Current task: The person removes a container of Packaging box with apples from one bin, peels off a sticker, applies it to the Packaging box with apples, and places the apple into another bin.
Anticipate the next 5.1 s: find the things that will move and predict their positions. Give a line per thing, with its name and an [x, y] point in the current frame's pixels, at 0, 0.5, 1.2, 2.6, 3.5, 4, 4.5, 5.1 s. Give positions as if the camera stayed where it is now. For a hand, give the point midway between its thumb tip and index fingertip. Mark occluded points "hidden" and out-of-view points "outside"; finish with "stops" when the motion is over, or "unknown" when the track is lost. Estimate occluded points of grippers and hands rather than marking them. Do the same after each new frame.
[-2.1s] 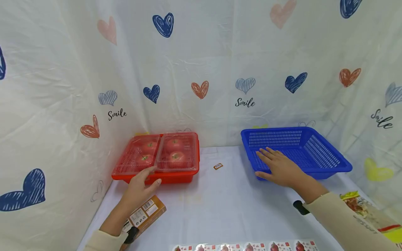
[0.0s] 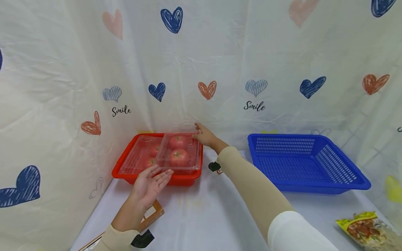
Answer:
clear plastic box with two apples: [179, 151] [181, 148] [191, 156] [227, 190] [232, 208] stops
left hand: [162, 165] [161, 164] [167, 167] [195, 173] [204, 188] stops
right hand: [199, 129] [204, 126] [218, 129] [261, 183] [270, 213] stops

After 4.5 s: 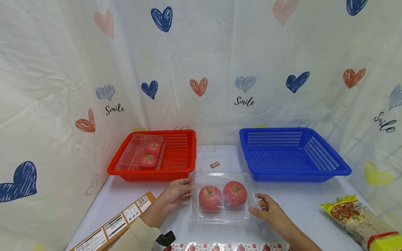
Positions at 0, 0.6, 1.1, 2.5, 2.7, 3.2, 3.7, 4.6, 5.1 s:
single apple label sticker: [176, 248] [176, 248] [176, 248] [186, 233] [200, 231] [205, 227] [208, 227] hidden hidden
left hand: [198, 182] [198, 182] [185, 205] [189, 224] [202, 222] [208, 221] [210, 222] [208, 225] [205, 224]
right hand: [258, 202] [258, 201] [260, 201] [231, 204] [216, 219] [209, 226] [212, 224] [208, 230] [209, 232]

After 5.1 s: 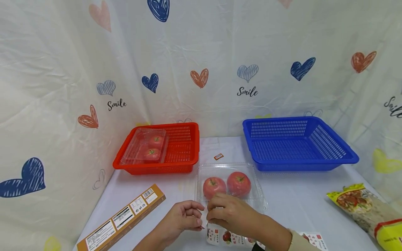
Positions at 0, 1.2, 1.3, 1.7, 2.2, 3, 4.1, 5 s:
single apple label sticker: hidden [209, 219] [209, 219] [219, 212] [223, 208] [227, 187] [226, 181] [226, 182]
left hand: [209, 216] [195, 225] [193, 226] [187, 232] [182, 229] [202, 187] stops
right hand: [213, 223] [217, 220] [218, 219] [224, 215] [234, 205] [230, 180] [231, 175] [230, 179]

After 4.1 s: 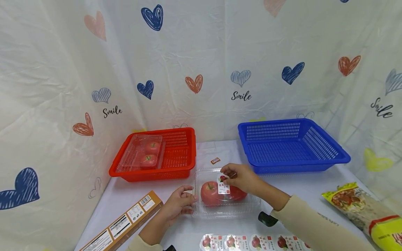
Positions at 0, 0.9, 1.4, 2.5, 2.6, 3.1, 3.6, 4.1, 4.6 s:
right hand: [227, 178] [228, 182] [228, 182] [225, 183] [227, 183] [229, 190] [238, 190] [238, 179] [233, 179]

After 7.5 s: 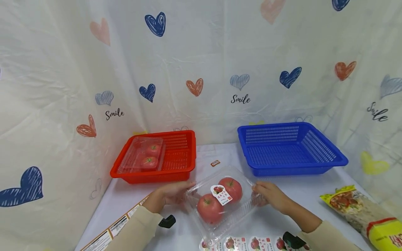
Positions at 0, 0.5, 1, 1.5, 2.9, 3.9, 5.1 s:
clear plastic box with two apples: [220, 202] [219, 206] [218, 202] [220, 203] [255, 200] [293, 155] [308, 135]
single apple label sticker: [221, 195] [220, 197] [218, 192] [220, 192] [249, 189] [289, 145] [303, 125]
left hand: [202, 189] [201, 200] [200, 203] [204, 205] [226, 188] [259, 158] [256, 158]
right hand: [258, 190] [253, 182] [256, 183] [250, 193] [273, 177] [315, 141] [331, 116]

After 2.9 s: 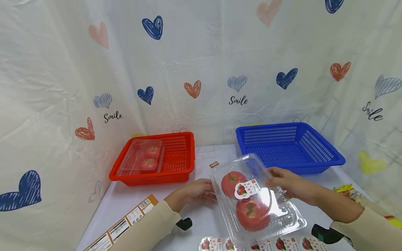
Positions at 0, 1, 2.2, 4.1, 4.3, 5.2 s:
clear plastic box with two apples: [254, 200] [290, 155] [305, 135] [298, 145] stops
single apple label sticker: [247, 189] [286, 145] [300, 125] [296, 140] stops
left hand: [225, 189] [257, 159] [255, 158] [254, 160] [251, 163] [183, 143]
right hand: [271, 177] [312, 141] [327, 116] [321, 133] [317, 134] [241, 149]

